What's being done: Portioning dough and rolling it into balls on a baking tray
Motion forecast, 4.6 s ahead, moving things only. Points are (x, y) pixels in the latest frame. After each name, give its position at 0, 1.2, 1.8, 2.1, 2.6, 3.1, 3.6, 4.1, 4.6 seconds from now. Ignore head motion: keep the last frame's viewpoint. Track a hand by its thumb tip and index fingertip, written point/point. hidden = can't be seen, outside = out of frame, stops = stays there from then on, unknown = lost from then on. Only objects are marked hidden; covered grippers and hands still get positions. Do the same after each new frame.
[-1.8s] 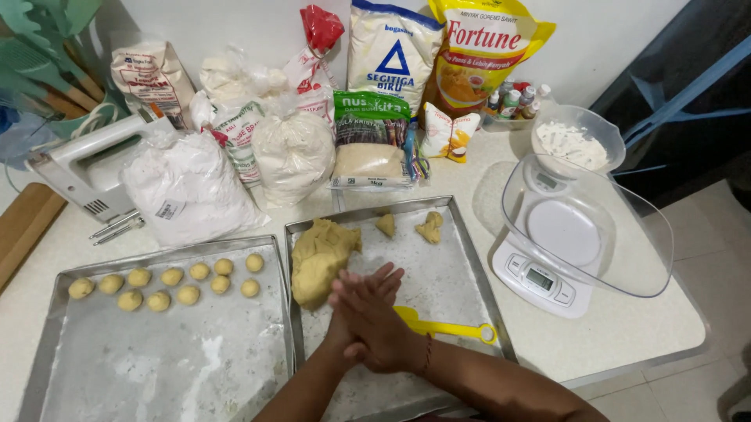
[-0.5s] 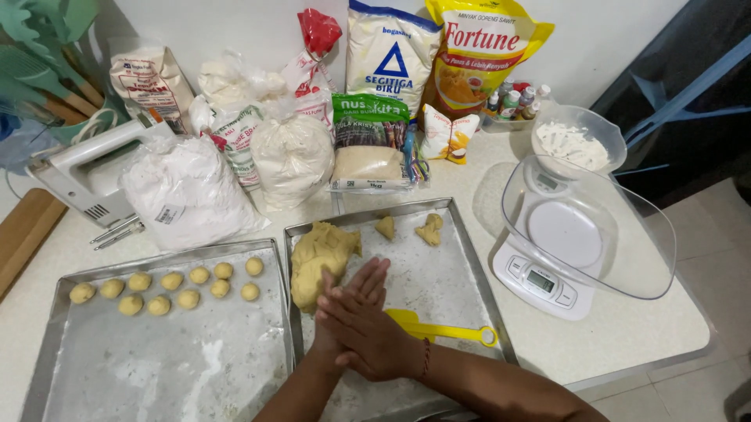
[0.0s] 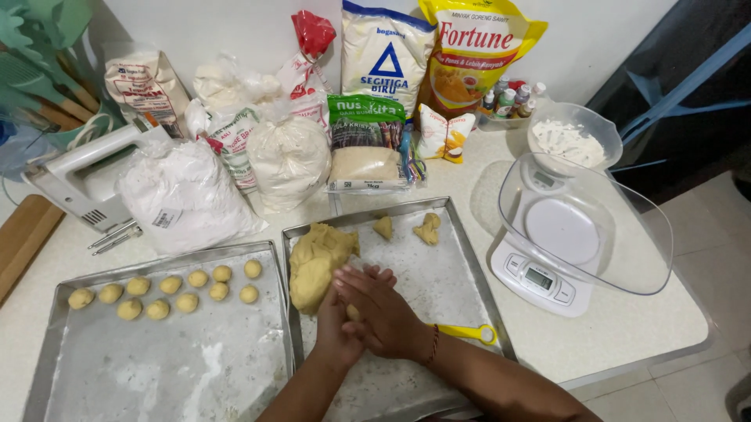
round dough ball: (353, 312) (369, 275) (274, 267) (121, 316) (127, 326) (91, 326) stops
lumpy dough portion: hidden hidden (359, 288) (353, 288) (356, 288) (356, 288) (361, 283) (360, 281) (432, 265)
left hand: (338, 272)/(377, 267) (355, 268)/(364, 265) (269, 277)/(271, 256) (123, 320)/(112, 313) (122, 332)/(120, 322) (92, 332)/(82, 323) (191, 303)/(180, 288) (356, 281)/(374, 284) (364, 290)/(377, 298)
right hand: (346, 329)/(334, 286) (369, 286)/(369, 263) (372, 280)/(367, 254) (360, 302)/(346, 279) (364, 297)/(352, 281) (364, 297)/(352, 282) (366, 288)/(360, 277) (362, 286)/(352, 271) (386, 256)/(391, 278)

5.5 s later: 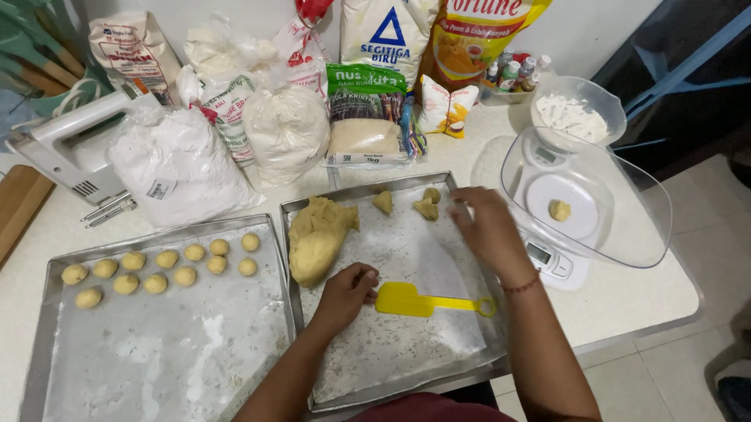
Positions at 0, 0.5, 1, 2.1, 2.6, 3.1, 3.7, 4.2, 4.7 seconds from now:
lumpy dough portion: (560, 210) (560, 210) (560, 210) (435, 233) (383, 279) (395, 277) (516, 191) (551, 202) (551, 202)
right hand: (459, 209)/(456, 192) (428, 217)/(422, 202) (417, 221)/(410, 209) (442, 241)/(438, 210) (380, 286)/(370, 268) (385, 282)/(382, 276) (508, 196)/(518, 183) (398, 253)/(397, 241) (394, 254)/(389, 253)

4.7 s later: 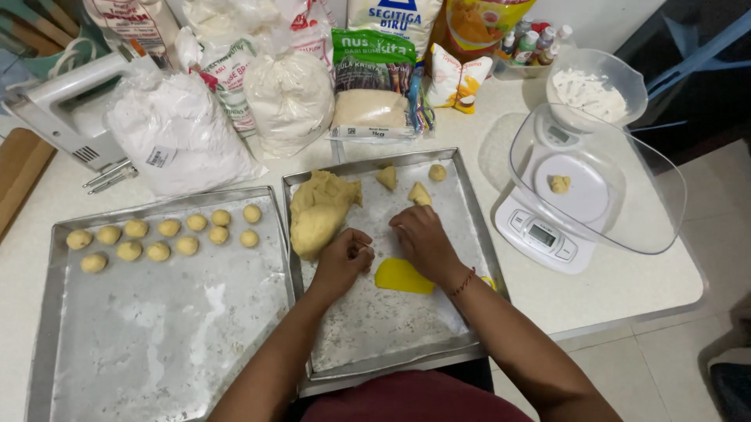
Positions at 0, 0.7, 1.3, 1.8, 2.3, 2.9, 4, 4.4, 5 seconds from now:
lumpy dough portion: (560, 184) (560, 184) (558, 182) (362, 251) (363, 249) (364, 247) hidden hidden hidden
tiny dough scrap: (365, 251) (369, 251) hidden hidden hidden (380, 223) stops
left hand: (370, 253)/(369, 245) (372, 253)/(375, 250) (366, 254)/(370, 223) (345, 225)/(381, 240) (351, 223)/(357, 263) (352, 228)/(379, 243) (329, 223)/(380, 267) (335, 220)/(379, 238) (321, 204)/(356, 235)
right hand: (396, 231)/(390, 230) (399, 235)/(395, 226) (558, 180)/(558, 170) (370, 260)/(365, 233) (354, 270)/(357, 243) (364, 252)/(361, 241) (380, 246)/(376, 246) (358, 287)/(350, 242) (343, 268)/(337, 243)

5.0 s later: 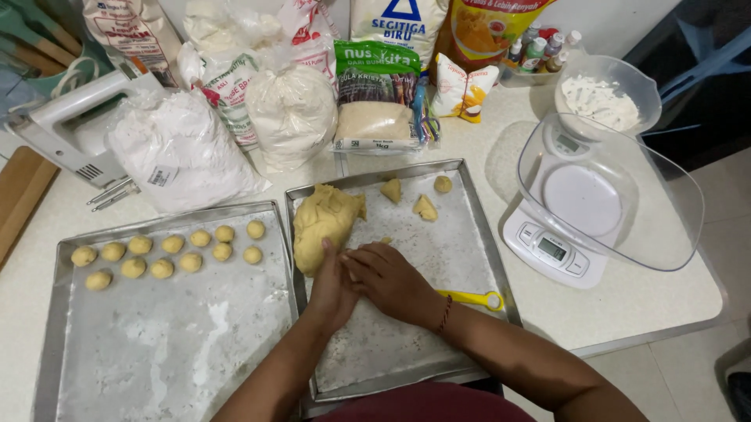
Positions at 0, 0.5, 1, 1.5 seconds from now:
left hand: (324, 222)/(360, 253) (321, 238)/(351, 268) (325, 242)/(352, 272) (339, 241)/(359, 277)
right hand: (347, 286)/(341, 260) (350, 285)/(340, 266) (345, 292)/(345, 287) (369, 272)/(364, 263)

